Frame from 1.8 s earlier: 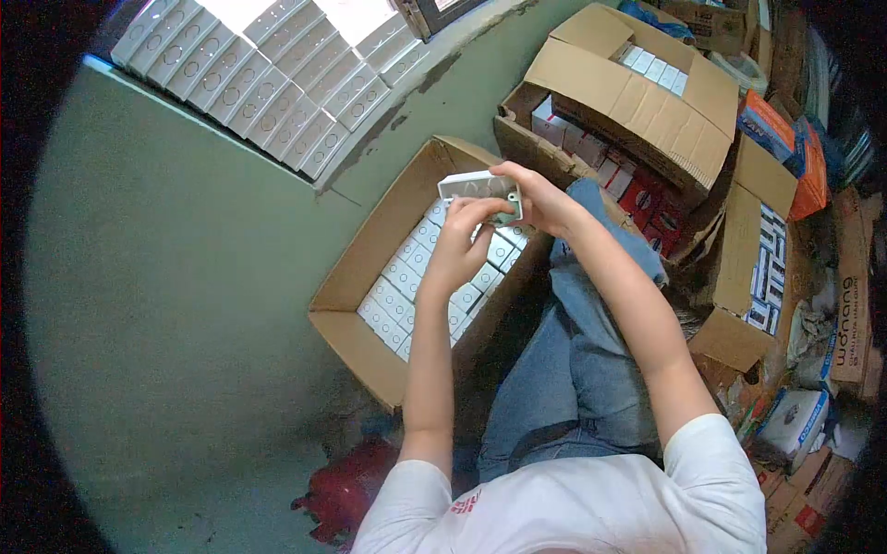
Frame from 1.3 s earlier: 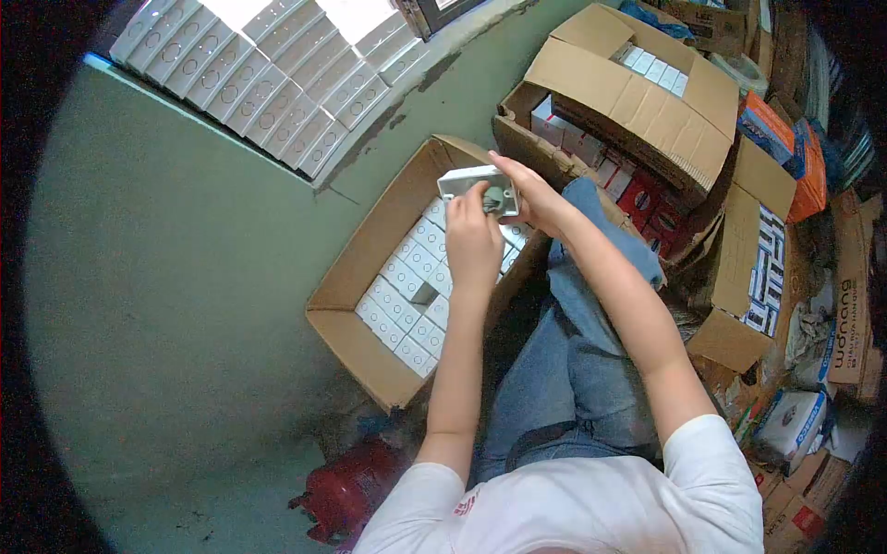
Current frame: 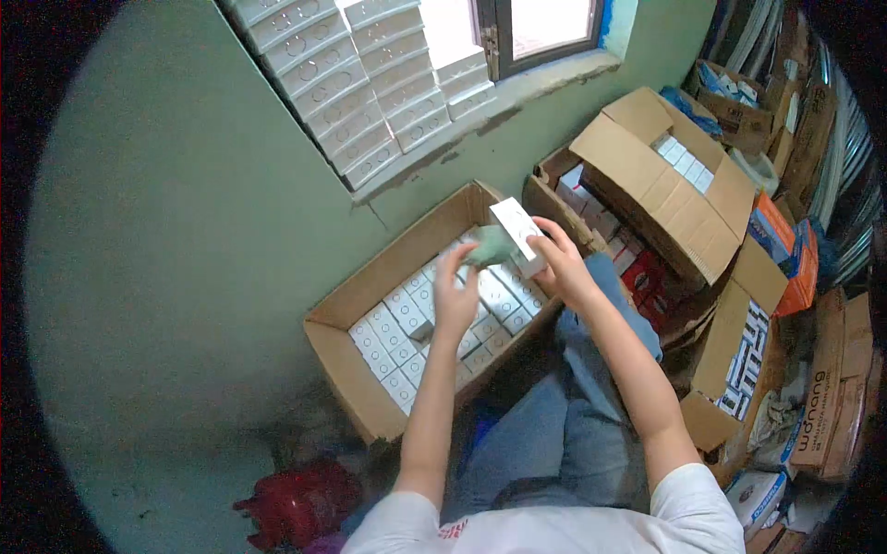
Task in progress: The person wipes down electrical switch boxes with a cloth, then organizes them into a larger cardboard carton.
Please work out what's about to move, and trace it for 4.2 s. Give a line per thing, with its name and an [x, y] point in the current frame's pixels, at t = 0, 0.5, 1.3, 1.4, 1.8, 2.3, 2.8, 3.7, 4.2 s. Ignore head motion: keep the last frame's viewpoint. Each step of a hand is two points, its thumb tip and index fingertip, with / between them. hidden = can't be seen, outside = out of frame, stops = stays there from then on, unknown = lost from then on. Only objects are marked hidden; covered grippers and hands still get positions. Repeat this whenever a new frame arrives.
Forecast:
white plastic switch box: [520, 235] [439, 5] outside outside outside hidden hidden hidden hidden
small green cloth: [488, 248] [449, 246] [484, 250] [484, 251] [491, 257] [439, 255] [405, 352] [421, 376] [413, 363]
left hand: [474, 266]/[473, 247] [445, 267]/[441, 251] [479, 275]/[480, 253] [478, 275]/[480, 254] [485, 281]/[487, 259] [434, 271]/[427, 254] [409, 324]/[405, 330] [434, 350]/[432, 346] [424, 342]/[424, 347]
right hand: [532, 236]/[527, 224] [463, 45]/outside outside outside outside [373, 5]/outside [459, 477]/[429, 446] [362, 550]/[305, 547] outside

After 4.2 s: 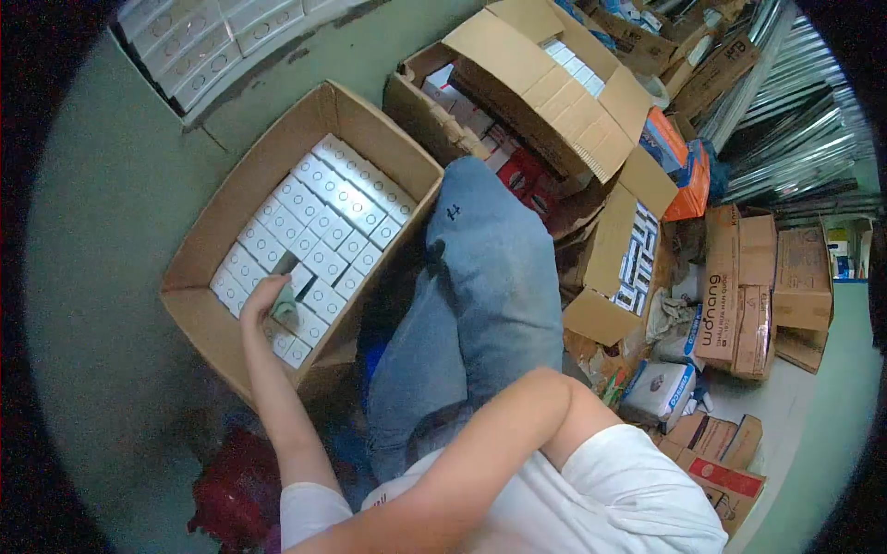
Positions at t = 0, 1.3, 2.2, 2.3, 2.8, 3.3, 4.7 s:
small green cloth: [283, 303] [461, 151] [460, 177] [446, 163] [478, 207] [446, 195] [490, 190]
white plastic switch box: [298, 280] [433, 134] [442, 152] [441, 155] [431, 152] [412, 167] [434, 142]
left hand: [289, 276]/[290, 282] [433, 181]/[466, 139] [434, 194]/[463, 158] [421, 185]/[451, 147] [449, 223]/[482, 194] [415, 215]/[447, 179] [452, 196]/[493, 174]
right hand: outside [454, 103]/[417, 119] [457, 118]/[426, 133] [451, 119]/[422, 137] [442, 119]/[415, 138] [421, 133]/[394, 150] [452, 119]/[419, 127]

